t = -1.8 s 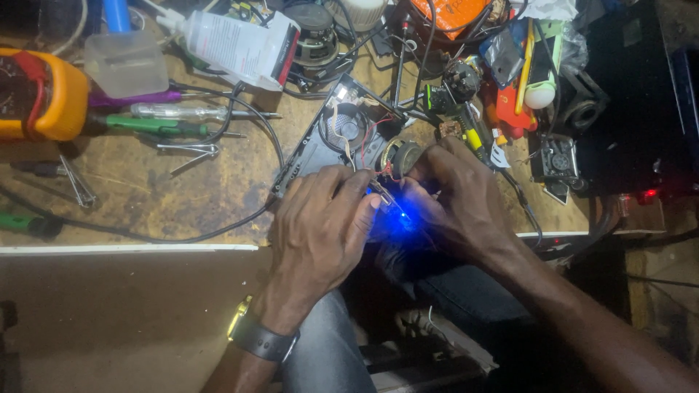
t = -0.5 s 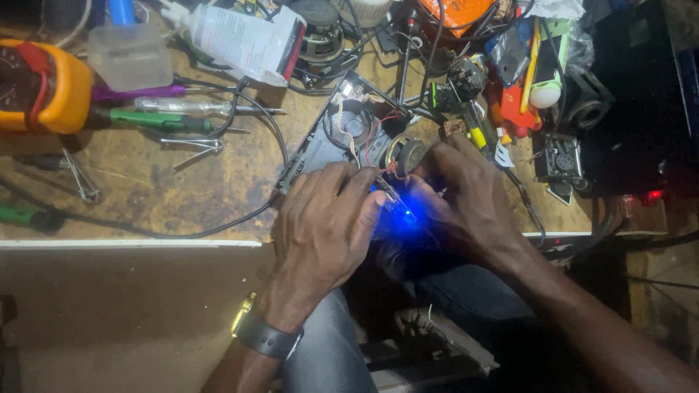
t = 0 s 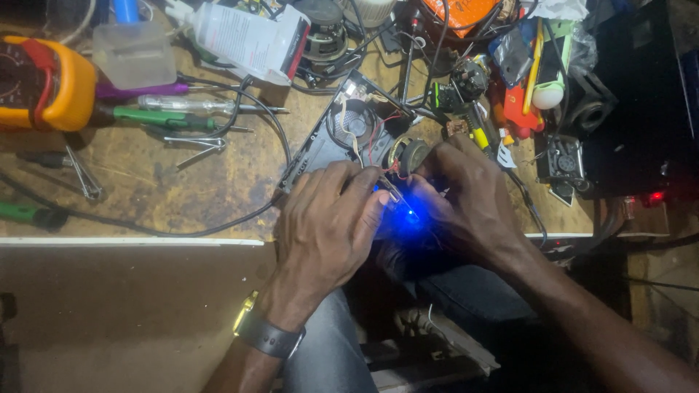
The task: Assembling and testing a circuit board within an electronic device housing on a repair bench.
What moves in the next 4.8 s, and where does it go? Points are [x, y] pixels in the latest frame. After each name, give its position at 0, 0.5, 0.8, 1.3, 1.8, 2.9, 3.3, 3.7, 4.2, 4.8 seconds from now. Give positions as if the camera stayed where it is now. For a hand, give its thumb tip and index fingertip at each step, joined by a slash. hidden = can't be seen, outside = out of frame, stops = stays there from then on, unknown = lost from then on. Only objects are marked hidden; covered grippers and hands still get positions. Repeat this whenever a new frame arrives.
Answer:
right hand: [415, 177]/[431, 184] [416, 179]/[433, 184] [421, 174]/[432, 182] [422, 157]/[434, 171] [420, 159]/[431, 171] [423, 158]/[432, 167] stops

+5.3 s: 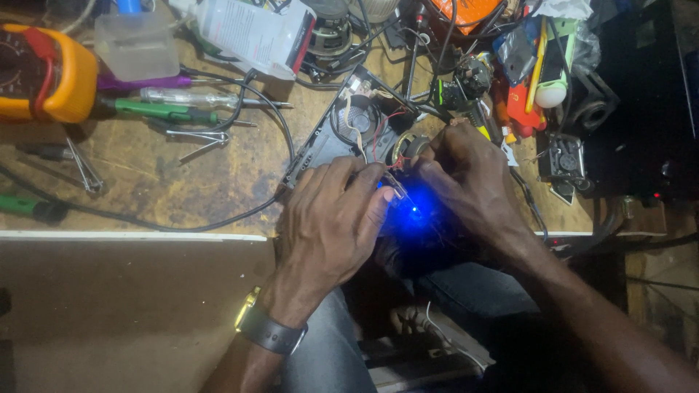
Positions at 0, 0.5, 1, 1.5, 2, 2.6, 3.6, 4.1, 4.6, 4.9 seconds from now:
small green circuit board: [402, 194] [404, 198] [408, 194] [400, 196] [394, 200] [390, 202] stops
thin red speaker wire: [403, 165] [403, 164] [416, 174] [418, 179] [409, 184] [411, 168] [395, 169] stops
left hand: [388, 193]/[381, 170] [388, 192]/[381, 172] [396, 198]/[393, 184] [413, 241]/[412, 226] [401, 235]/[415, 237] [396, 239]/[404, 246] [401, 239]/[403, 233] [398, 238]/[405, 237] [401, 243]/[402, 234] [399, 244]/[402, 236]
right hand: [425, 158]/[435, 170] [432, 145]/[437, 160] [411, 205]/[428, 200] [413, 208]/[423, 208] [405, 209]/[418, 216] [444, 166]/[435, 177] [417, 159]/[425, 170] stops

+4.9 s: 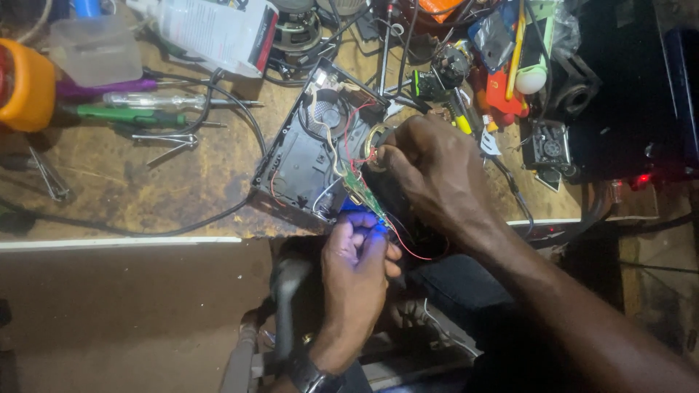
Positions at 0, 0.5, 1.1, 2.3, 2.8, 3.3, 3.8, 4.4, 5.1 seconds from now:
thin red speaker wire: [365, 159] [365, 160] [366, 161] [369, 163] [370, 167] [370, 171] [372, 183] [370, 180] hidden
left hand: [377, 235]/[379, 227] [377, 233]/[387, 233] [374, 232]/[384, 247] [375, 236]/[386, 243] [375, 227]/[386, 232] [374, 229]/[381, 246] [377, 223]/[384, 230] stops
right hand: [392, 145]/[400, 159] [393, 147]/[401, 160] [395, 146]/[400, 158] [399, 166]/[409, 171] [396, 172]/[399, 176] [384, 196]/[394, 201] [391, 179]/[391, 188] [382, 184]/[387, 195] [386, 184]/[388, 195]

